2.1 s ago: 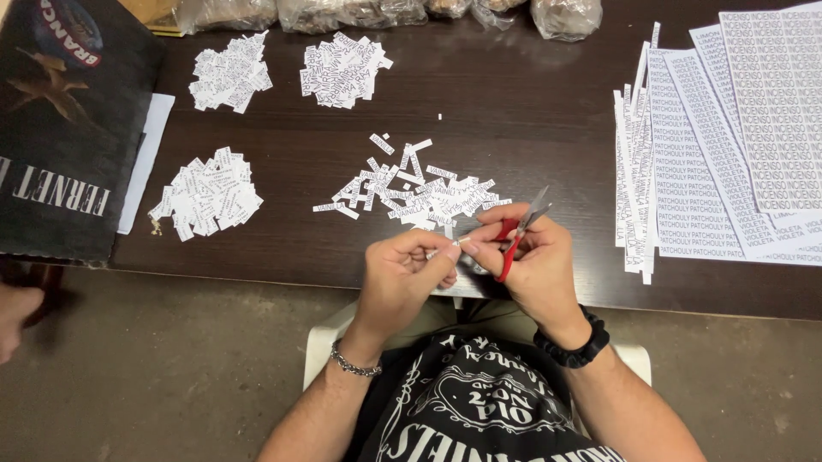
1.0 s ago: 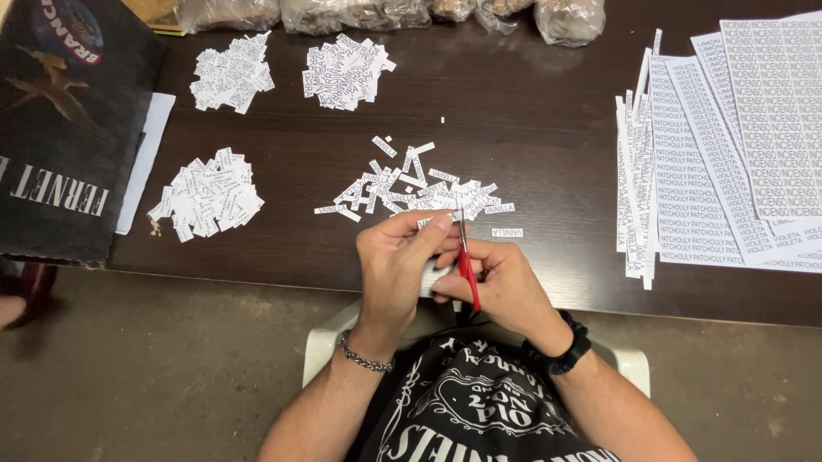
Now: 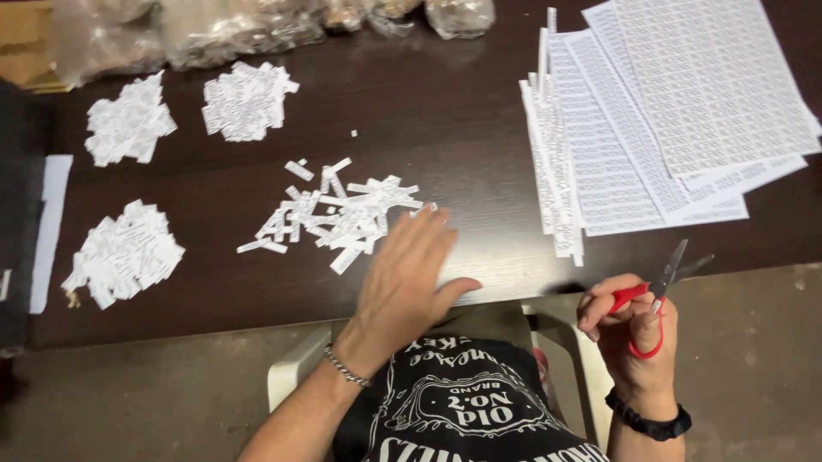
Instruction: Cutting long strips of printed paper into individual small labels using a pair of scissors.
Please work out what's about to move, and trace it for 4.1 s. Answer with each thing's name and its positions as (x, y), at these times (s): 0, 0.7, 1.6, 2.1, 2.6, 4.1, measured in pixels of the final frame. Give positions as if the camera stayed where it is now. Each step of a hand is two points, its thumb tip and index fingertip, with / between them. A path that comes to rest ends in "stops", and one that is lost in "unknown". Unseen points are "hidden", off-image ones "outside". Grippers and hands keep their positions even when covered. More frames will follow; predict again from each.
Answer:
red-handled scissors: (656, 293) (623, 308) (515, 267) (511, 263) (483, 258) (426, 279)
long VAINILLA paper strip: hidden (507, 227) (475, 258) (404, 291) (367, 297) (309, 280)
left hand: (484, 288)/(460, 236) (480, 307)/(500, 303) (435, 294)/(425, 272) (382, 288)/(389, 305) (422, 287)/(424, 287) (351, 264)/(359, 277)
right hand: (653, 307)/(592, 297) (580, 315)/(574, 304) (456, 287)/(466, 271) (456, 292)/(468, 266) (430, 287)/(442, 262) (388, 311)/(398, 305)

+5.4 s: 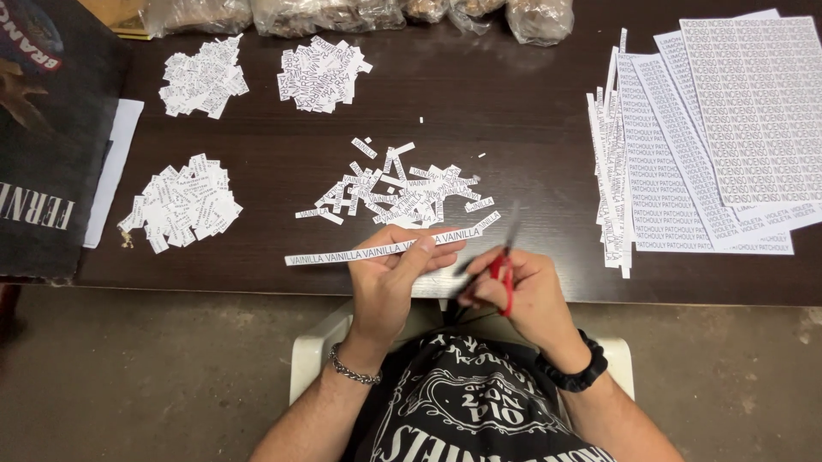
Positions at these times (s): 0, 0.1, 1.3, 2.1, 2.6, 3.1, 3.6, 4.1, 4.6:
red-handled scissors: (505, 261) (521, 256) (463, 262) (532, 224) (456, 262) (468, 255) (538, 220) (455, 267) (469, 256)
long VAINILLA paper strip: (383, 250) (392, 251) (397, 237) (400, 237) (409, 232) (390, 239) (405, 229) (429, 234) (408, 240)
left hand: (435, 238)/(436, 255) (438, 241)/(439, 254) (435, 230)/(440, 236) (419, 237)/(426, 248) (431, 227)/(437, 233) (430, 228)/(437, 237) (420, 230)/(424, 245) (441, 234)/(448, 239) (439, 232)/(445, 239)
right hand: (466, 292)/(465, 273) (480, 273)/(475, 254) (429, 297)/(429, 282) (482, 225)/(497, 208) (421, 301)/(427, 291) (432, 283)/(434, 274) (488, 228)/(490, 218) (428, 306)/(427, 280) (434, 285)/(436, 275)

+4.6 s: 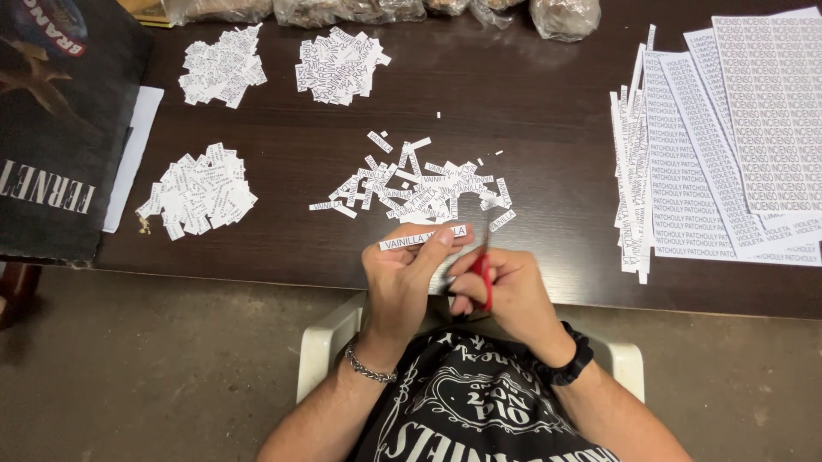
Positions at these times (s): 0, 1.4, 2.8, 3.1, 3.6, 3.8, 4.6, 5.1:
red-handled scissors: (483, 257) (470, 269) (723, 329) (735, 342) (730, 330) (721, 331) (654, 270) (672, 224)
long VAINILLA paper strip: (423, 239) (444, 237) hidden hidden hidden hidden hidden hidden
long VAINILLA paper strip: hidden hidden hidden hidden hidden hidden (614, 218) (564, 266)
left hand: (454, 232)/(461, 239) (450, 235)/(453, 240) (592, 307)/(591, 231) (635, 333)/(661, 267) (611, 274)/(635, 230) (606, 240)/(648, 241) (624, 268)/(635, 263) (506, 329)/(501, 325)
right hand: (446, 285)/(449, 274) (435, 295)/(439, 292) (697, 337)/(658, 331) (704, 344)/(671, 337) (694, 332)/(668, 325) (685, 335)/(662, 328) (609, 269)/(601, 258) (600, 223)/(612, 197)

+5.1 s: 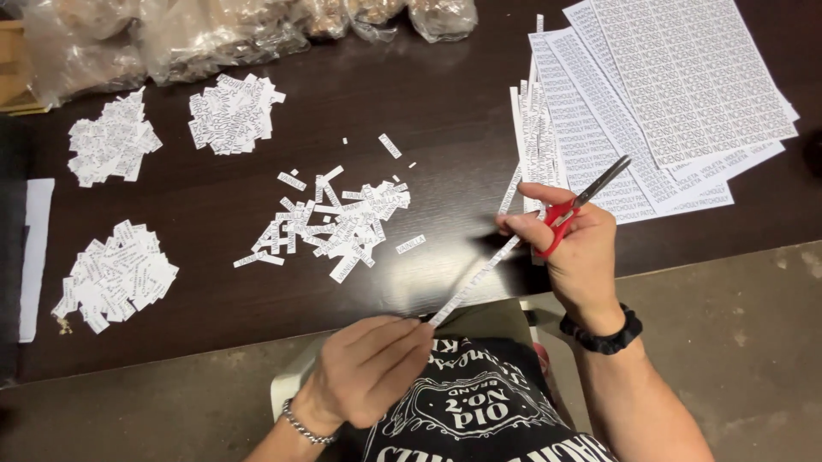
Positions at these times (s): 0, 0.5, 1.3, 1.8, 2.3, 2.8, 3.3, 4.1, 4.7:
red-handled scissors: (574, 205) (507, 252) (497, 225) (397, 274) (393, 277) (449, 223) (388, 288) (388, 281) (457, 227)
long VAINILLA paper strip: (480, 272) (392, 286) (349, 271) (312, 267) (313, 267) (320, 269) (317, 257) (326, 266) (338, 268)
left hand: (431, 354)/(429, 349) (442, 347)/(460, 298) (372, 254)/(387, 270) (350, 252)/(363, 253) (347, 251)/(356, 255) (360, 257)/(364, 260) (339, 247)/(354, 253) (349, 254)/(362, 256) (357, 260)/(367, 266)
right hand: (510, 219)/(518, 190) (423, 262)/(446, 196) (431, 229)/(450, 186) (364, 325)/(371, 308) (358, 325)/(370, 314) (391, 244)/(408, 216) (360, 342)/(359, 304) (357, 327)/(361, 310) (403, 246)/(418, 222)

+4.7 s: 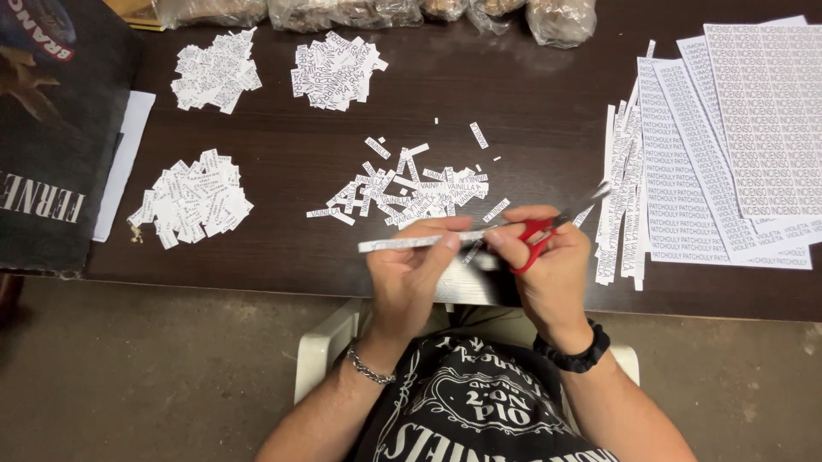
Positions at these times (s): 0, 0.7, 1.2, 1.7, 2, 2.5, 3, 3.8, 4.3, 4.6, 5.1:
red-handled scissors: (550, 227) (468, 266) (481, 259) (557, 222) (464, 276) (465, 266) (537, 239) (472, 278) (476, 279) (476, 280) (573, 240)
long VAINILLA paper strip: (428, 240) (444, 234) (420, 238) (436, 227) (449, 224) (459, 234) (445, 245) (451, 244) (454, 248) (454, 248) hidden
left hand: (458, 235)/(463, 243) (459, 230)/(465, 240) (444, 228)/(455, 242) (432, 229)/(439, 238) (440, 222)/(449, 229) (451, 231)/(456, 244) (460, 243)/(446, 248) (458, 241)/(459, 241) (463, 246)/(464, 243) (464, 248)/(465, 245) (457, 232)/(455, 223)
right hand: (491, 233)/(508, 215) (436, 305)/(443, 295) (442, 285)/(444, 276) (497, 227)/(510, 214) (428, 321)/(428, 283) (424, 296)/(435, 290) (503, 254)/(491, 244) (446, 318)/(447, 302) (443, 321)/(451, 308) (442, 317)/(453, 308) (545, 263)/(529, 257)

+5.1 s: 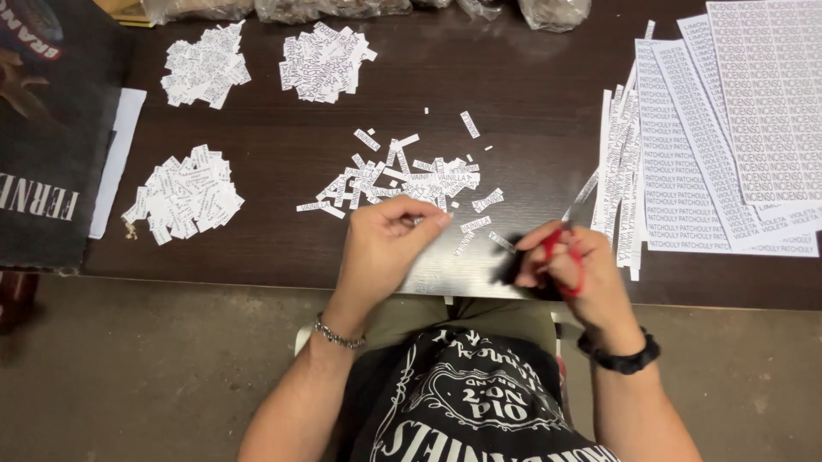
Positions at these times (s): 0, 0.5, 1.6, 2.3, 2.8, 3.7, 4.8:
red-handled scissors: (565, 231) (720, 299) (602, 279) (621, 210) (616, 228) (447, 235) (522, 184)
long VAINILLA paper strip: hidden hidden (549, 276) (500, 249) (470, 283) (399, 193) (386, 207)
left hand: (446, 224)/(443, 216) (544, 307)/(526, 217) (505, 367)/(505, 368) (435, 337)/(433, 322) (494, 294)/(474, 248) (424, 193)/(441, 205) (417, 212)/(424, 214)
right hand: (536, 255)/(520, 249) (711, 311)/(646, 312) (537, 283)/(549, 287) (546, 222)/(568, 200) (541, 229)/(567, 202) (414, 272)/(418, 261) (460, 198)/(479, 178)

